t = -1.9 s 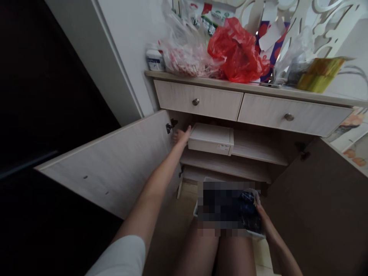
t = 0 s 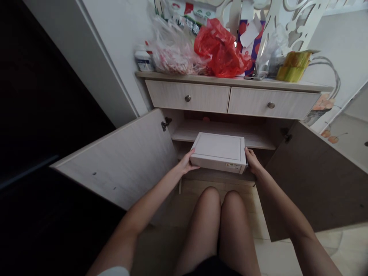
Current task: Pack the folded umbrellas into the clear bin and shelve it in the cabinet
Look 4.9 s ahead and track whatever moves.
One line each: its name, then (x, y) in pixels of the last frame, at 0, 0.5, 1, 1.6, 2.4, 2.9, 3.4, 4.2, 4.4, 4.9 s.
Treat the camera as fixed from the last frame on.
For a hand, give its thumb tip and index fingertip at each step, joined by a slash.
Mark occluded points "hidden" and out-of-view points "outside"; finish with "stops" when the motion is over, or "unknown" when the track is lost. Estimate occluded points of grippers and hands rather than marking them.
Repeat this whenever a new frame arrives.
white cardboard box: (219, 152) (225, 135) (224, 134) (224, 127) (225, 125) (225, 125) (225, 125) hidden hidden hidden
left cabinet door: (127, 165) (127, 165) (127, 165) (127, 165) (127, 165) (127, 165) (148, 168) (191, 148) (191, 146) (193, 144)
right cabinet door: (313, 180) (313, 180) (313, 180) (313, 180) (313, 180) (313, 180) (291, 169) (257, 151) (258, 149) (259, 147)
left hand: (195, 148)/(197, 151) (205, 128)/(206, 133) (207, 137)/(202, 136) (209, 132)/(209, 131) (204, 131)/(205, 132) (153, 163)/(149, 159) (121, 176)/(125, 179) (219, 139)/(220, 141) (220, 136)/(221, 138) (219, 137)/(219, 136)

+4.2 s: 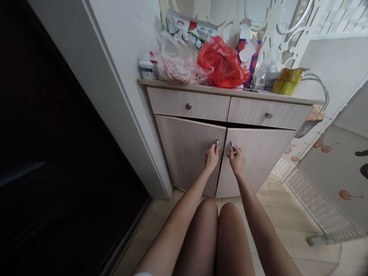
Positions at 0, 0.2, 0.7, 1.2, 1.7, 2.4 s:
left hand: (218, 147)/(219, 149) (219, 144)/(220, 145) (218, 145)/(218, 144) (218, 145)/(218, 143) (210, 149)/(210, 138) (221, 145)/(220, 141)
right hand: (232, 147)/(229, 150) (230, 143)/(228, 146) (229, 140)/(227, 142) (228, 139)/(228, 141) (240, 155)/(242, 142) (227, 143)/(227, 145)

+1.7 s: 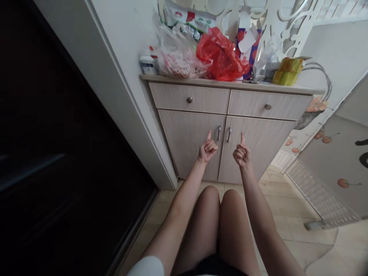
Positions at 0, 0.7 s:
left hand: (211, 141)/(211, 130) (221, 137)/(221, 134)
right hand: (239, 146)/(241, 133) (227, 136)/(227, 137)

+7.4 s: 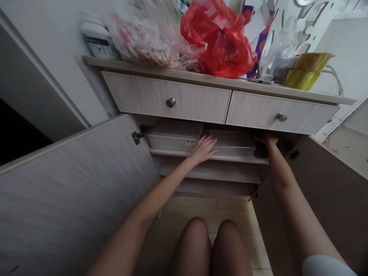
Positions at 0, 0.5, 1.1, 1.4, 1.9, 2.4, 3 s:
left cabinet door: (78, 199) (78, 199) (78, 199) (78, 199) (128, 193) (175, 166) (177, 160)
right cabinet door: (325, 203) (325, 203) (325, 203) (325, 203) (302, 215) (274, 185) (262, 169)
left hand: (215, 150)/(215, 140) (210, 146)/(210, 147) unknown

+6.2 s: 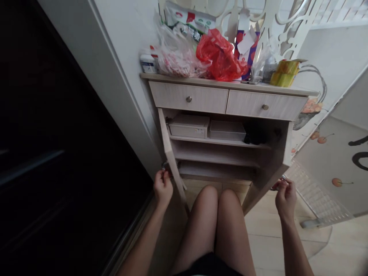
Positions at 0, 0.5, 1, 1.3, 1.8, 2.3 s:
clear plastic bin: (227, 130) (227, 130) (227, 130) (227, 130) (227, 131) (224, 159)
left cabinet door: (173, 161) (146, 165) (130, 157) stops
right cabinet door: (273, 165) (289, 170) (305, 175) stops
left hand: (166, 171)/(167, 171) (122, 175)/(119, 177) (142, 170)/(132, 166) (215, 133)/(216, 132) (213, 132)/(215, 134) (202, 165)/(205, 167)

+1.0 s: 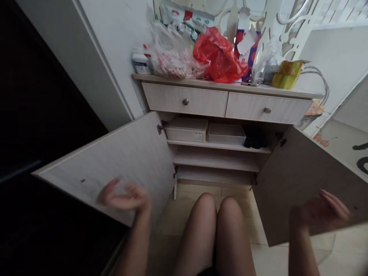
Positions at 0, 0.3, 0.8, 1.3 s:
clear plastic bin: (227, 134) (227, 134) (227, 135) (224, 166)
left hand: (131, 184)/(120, 179) (215, 137)/(216, 136) (212, 136)/(214, 138) (201, 174)/(204, 176)

